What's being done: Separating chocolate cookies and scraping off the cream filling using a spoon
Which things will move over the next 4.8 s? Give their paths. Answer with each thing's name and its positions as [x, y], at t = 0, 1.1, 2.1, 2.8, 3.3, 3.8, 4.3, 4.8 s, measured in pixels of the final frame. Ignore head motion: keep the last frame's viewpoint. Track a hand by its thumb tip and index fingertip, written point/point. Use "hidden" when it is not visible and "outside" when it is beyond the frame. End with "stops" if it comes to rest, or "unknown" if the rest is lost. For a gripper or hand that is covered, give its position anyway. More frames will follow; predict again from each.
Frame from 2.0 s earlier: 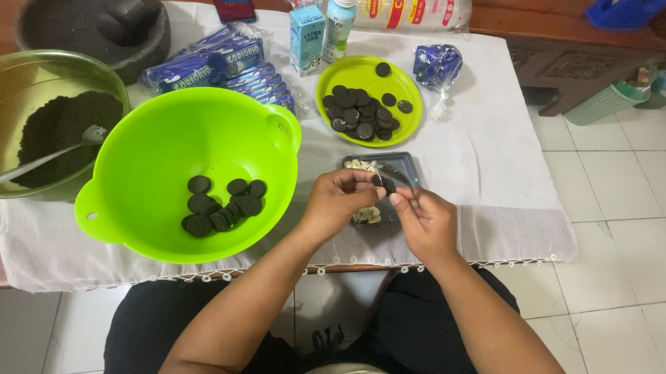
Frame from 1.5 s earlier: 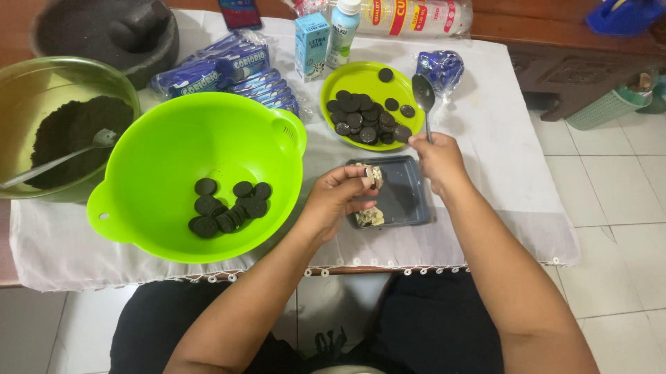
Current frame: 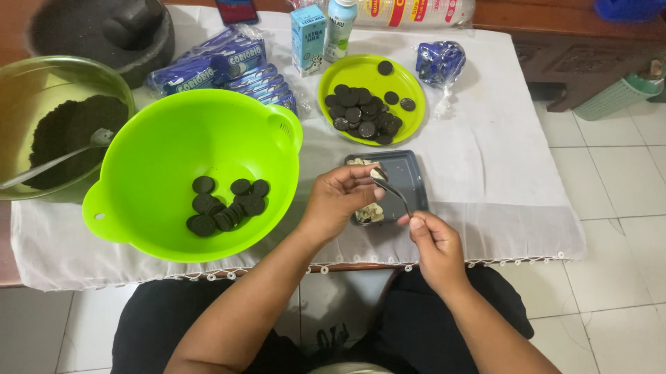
black spoon: [395, 192] [445, 169] [419, 176] [439, 140] [400, 165] [432, 156] [432, 104] [404, 121]
chocolate cookie with cream: [377, 176] [380, 121] hidden hidden hidden hidden hidden hidden
chocolate cookie with cream: [203, 185] [203, 185] hidden [365, 165] [381, 189] [379, 185] [376, 179] [371, 168]
plain chocolate cookie half: hidden hidden hidden hidden hidden [394, 180] [403, 141] hidden
left hand: [384, 195]/[376, 167] [387, 131]/[375, 115] [206, 179]/[197, 172] [370, 180]/[363, 152] [382, 190]/[379, 183] [383, 187]/[383, 178] [375, 184]/[376, 169] [373, 179]/[367, 152]
right hand: [413, 219]/[399, 222] [450, 199]/[432, 199] [434, 205]/[418, 212] [437, 177]/[420, 176] [385, 199]/[385, 190] [405, 185]/[406, 181] [413, 141]/[415, 142] [419, 146]/[405, 153]

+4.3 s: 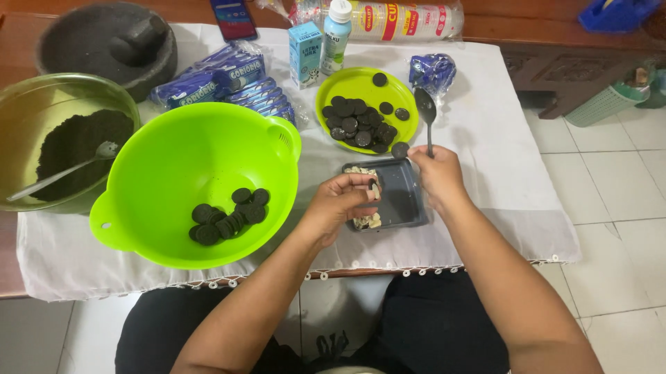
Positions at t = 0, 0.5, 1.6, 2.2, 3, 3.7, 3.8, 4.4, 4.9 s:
black spoon: [428, 115] [400, 132] [392, 194] [394, 192] [394, 195] [398, 192] [398, 192] [436, 179] [446, 185]
chocolate cookie with cream: [374, 189] [369, 178] [369, 178] [374, 180] [375, 179] [374, 181] [375, 183] [369, 140] hidden
left hand: [373, 194]/[373, 179] [371, 189]/[364, 162] [378, 194]/[362, 165] [382, 195]/[366, 168] [382, 195]/[366, 166] [383, 197]/[367, 167] [384, 198]/[369, 169] [389, 155]/[374, 133] [346, 104]/[345, 99]
right hand: [410, 151]/[412, 152] [416, 156]/[401, 163] [407, 222]/[393, 222] [411, 222]/[397, 224] [409, 225]/[395, 226] [414, 221]/[399, 223] [414, 221]/[400, 223] [443, 207]/[426, 207] [452, 212]/[437, 212]

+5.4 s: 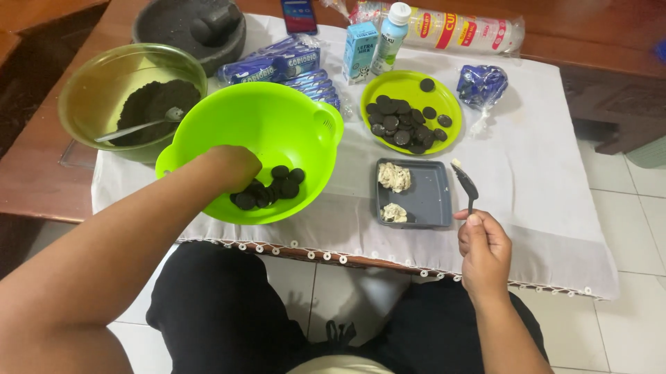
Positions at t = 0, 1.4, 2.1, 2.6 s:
black spoon: [469, 188] [429, 182] [464, 179] [514, 161]
chocolate cookie with cream: hidden [420, 188] [434, 180] [464, 171]
plain chocolate cookie half: hidden hidden [422, 185] [422, 139]
left hand: [242, 174]/[241, 176] [422, 193]/[416, 182] [422, 195]/[421, 181] [428, 150]/[425, 128]
right hand: [472, 215]/[455, 215] [424, 201]/[425, 194] [445, 195]/[444, 191] [472, 184]/[475, 183]

